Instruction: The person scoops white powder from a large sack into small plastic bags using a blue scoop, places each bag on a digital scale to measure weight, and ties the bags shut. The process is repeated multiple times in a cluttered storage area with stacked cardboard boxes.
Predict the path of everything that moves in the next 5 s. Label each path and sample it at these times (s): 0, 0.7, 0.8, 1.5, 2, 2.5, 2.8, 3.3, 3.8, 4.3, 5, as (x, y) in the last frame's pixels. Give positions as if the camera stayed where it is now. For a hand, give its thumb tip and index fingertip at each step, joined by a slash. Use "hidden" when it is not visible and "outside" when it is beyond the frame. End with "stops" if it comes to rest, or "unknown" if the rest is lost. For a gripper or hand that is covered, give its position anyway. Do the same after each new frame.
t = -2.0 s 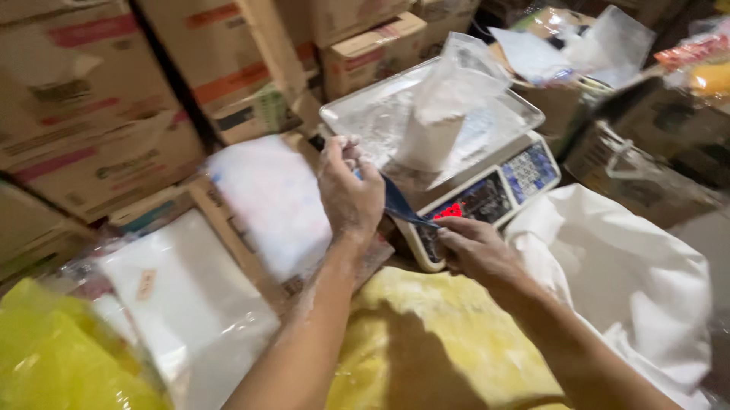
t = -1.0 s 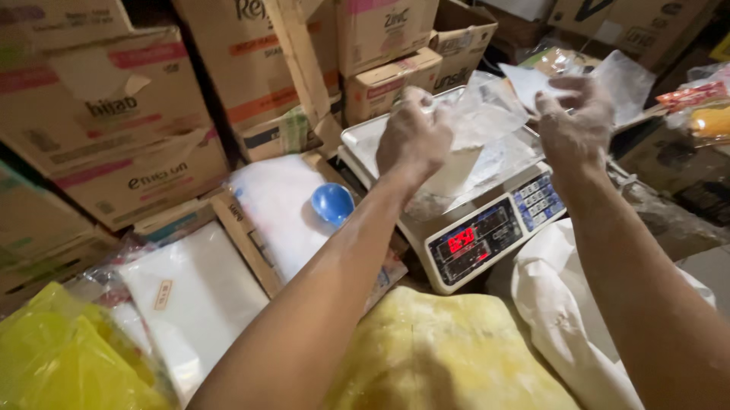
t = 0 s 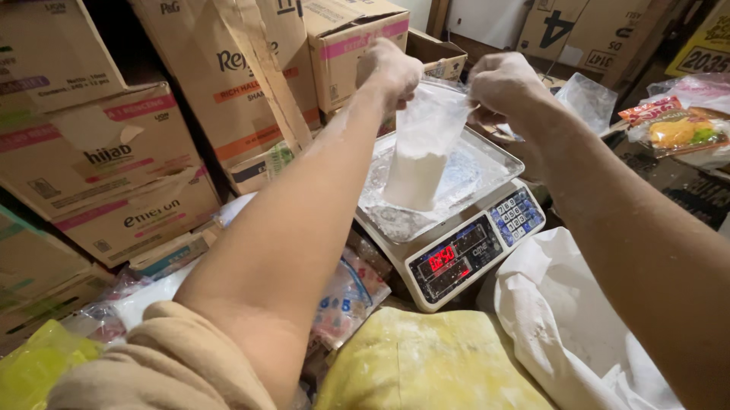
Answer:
small plastic bag of white powder: (422, 154) (410, 176) (410, 178) (379, 181) (377, 206) (310, 231) (261, 237) (255, 259) (242, 248) (216, 295) (296, 299)
left hand: (410, 73)/(395, 70) (419, 103)/(422, 107) (421, 110)/(424, 105) (405, 145)/(402, 115) (410, 148)/(399, 110) (345, 142)/(343, 132) (294, 148)/(302, 151) (312, 167)/(288, 138) (279, 161)/(285, 171) (242, 218)/(259, 238) (311, 214)/(338, 230)
right hand: (474, 94)/(467, 95) (415, 150)/(417, 143) (419, 135)/(418, 136) (378, 106)/(376, 114) (383, 102)/(368, 130) (303, 104)/(267, 107) (245, 113)/(211, 118) (203, 134)/(177, 140) (216, 147)/(197, 155) (250, 171)/(240, 178) (326, 194)/(318, 208)

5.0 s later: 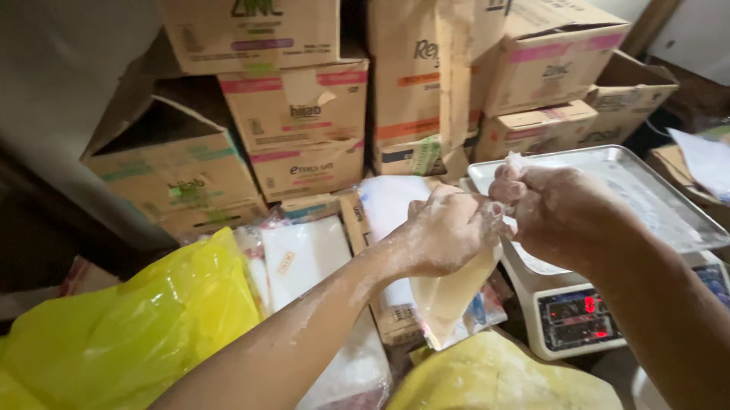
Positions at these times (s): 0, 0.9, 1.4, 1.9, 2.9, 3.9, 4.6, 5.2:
small plastic bag of white powder: (454, 285) (565, 279) (487, 300) (626, 265) (588, 234) (526, 353) (523, 355) (520, 339)
left hand: (494, 209)/(509, 233) (666, 409)/(630, 397) (531, 246)/(523, 250) outside/(716, 183) (658, 186)/(668, 185) (522, 308)/(538, 299) (521, 282)/(509, 253) (526, 299)/(533, 285)
right hand: (501, 193)/(487, 204) outside (583, 229)/(581, 167) (645, 221)/(606, 216) (682, 183)/(649, 175) (534, 299)/(539, 295) (532, 297)/(530, 299) (548, 310)/(536, 295)

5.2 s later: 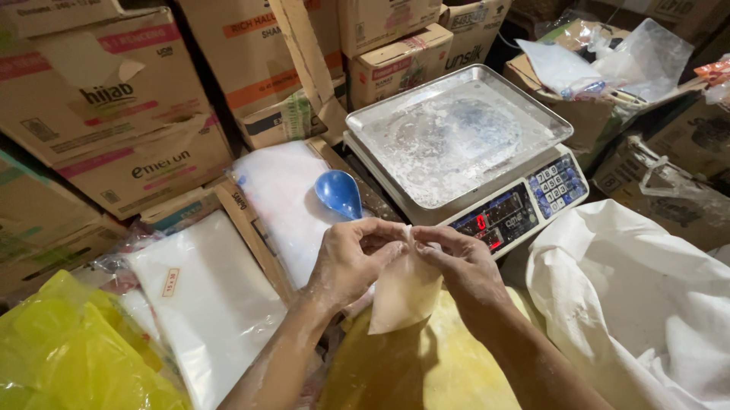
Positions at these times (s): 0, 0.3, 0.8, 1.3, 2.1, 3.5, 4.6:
left hand: (398, 247)/(403, 231) (391, 249)/(396, 243) (388, 237)/(394, 238) (400, 245)/(401, 227) (409, 230)/(415, 226) (412, 231)/(413, 244) (414, 242)/(420, 242)
right hand: (423, 250)/(412, 238) (417, 253)/(415, 221) (412, 259)/(405, 249) (403, 239)/(417, 246) (415, 219)/(416, 223) (421, 213)/(414, 234) (377, 249)/(385, 224)

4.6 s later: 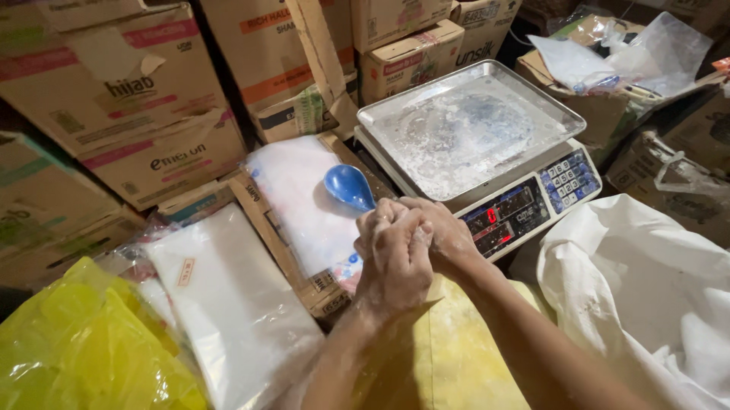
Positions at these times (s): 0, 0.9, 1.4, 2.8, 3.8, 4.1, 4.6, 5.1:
small plastic bag of white powder: (424, 273) (427, 260) (655, 312) hidden hidden hidden hidden hidden
left hand: (425, 226)/(431, 227) (410, 244)/(388, 222) (648, 295)/(614, 253) outside outside (675, 367)/(680, 343) (391, 275)/(389, 250) (333, 275)/(333, 266)
right hand: (388, 235)/(396, 211) (418, 308)/(423, 253) (639, 328)/(620, 288) outside outside outside (545, 320)/(559, 299) (489, 320)/(498, 298)

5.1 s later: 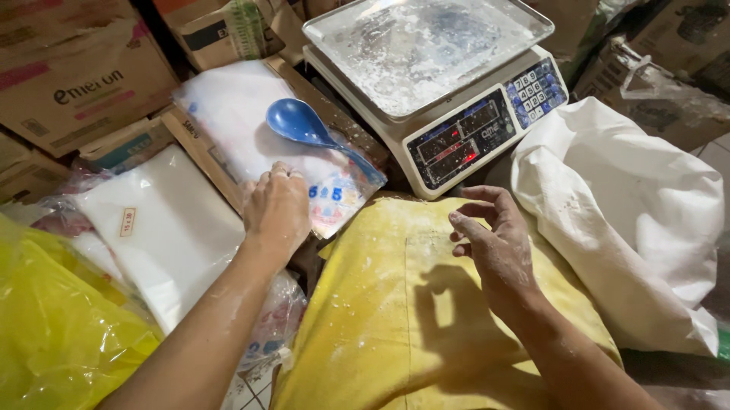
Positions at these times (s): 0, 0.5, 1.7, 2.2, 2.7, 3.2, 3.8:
empty clear plastic bag: hidden (297, 189) (477, 206) (523, 216) (592, 179) (474, 154) (484, 137)
left hand: (295, 196)/(295, 187) (299, 178)/(296, 180) (484, 195)/(480, 204) (492, 180)/(510, 181) (572, 194)/(580, 194) (569, 169)/(517, 173) (540, 186)/(518, 159)
right hand: (455, 216)/(464, 196) (455, 218)/(461, 199) (491, 221)/(500, 226) (569, 199)/(556, 200) (558, 220)/(567, 186) (563, 228)/(535, 220) (523, 213)/(512, 202)

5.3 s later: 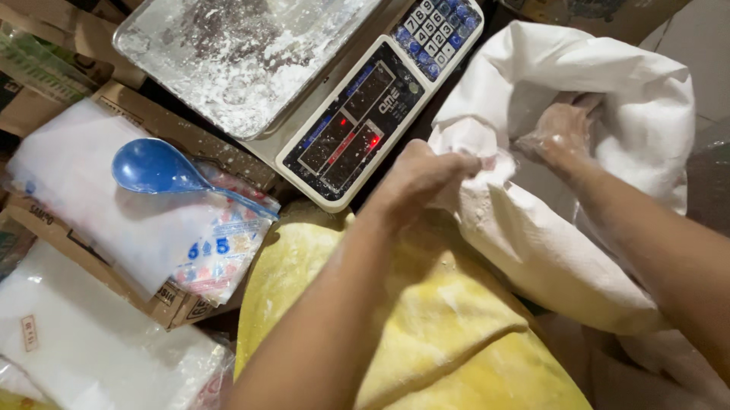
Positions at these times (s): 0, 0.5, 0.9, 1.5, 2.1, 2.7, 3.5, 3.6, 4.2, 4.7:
empty clear plastic bag: (439, 182) (407, 150) (378, 122) (388, 119) (359, 121) (372, 138) (391, 150) (393, 149) (434, 116) (417, 128)
large white powder sack: (565, 177) (543, 171) (542, 167) (555, 175) (545, 173) (544, 174) (553, 175) (547, 177) (554, 174) (562, 181)
left hand: (479, 161)/(457, 160) (430, 161)/(396, 128) (427, 166)/(389, 132) (447, 158)/(387, 128) (382, 142)/(368, 122) (360, 160)/(359, 124) (391, 176)/(379, 148) (378, 188)/(381, 149) (444, 159)/(434, 104) (475, 151)/(479, 106)
right hand: (517, 135)/(554, 99) (524, 129)/(555, 89) (494, 152)/(523, 86) (485, 210)/(471, 156) (530, 173)/(515, 116) (535, 171)/(519, 117) (583, 185)/(573, 178) (560, 183)/(552, 168) (610, 149)/(600, 141) (665, 145)/(681, 108)

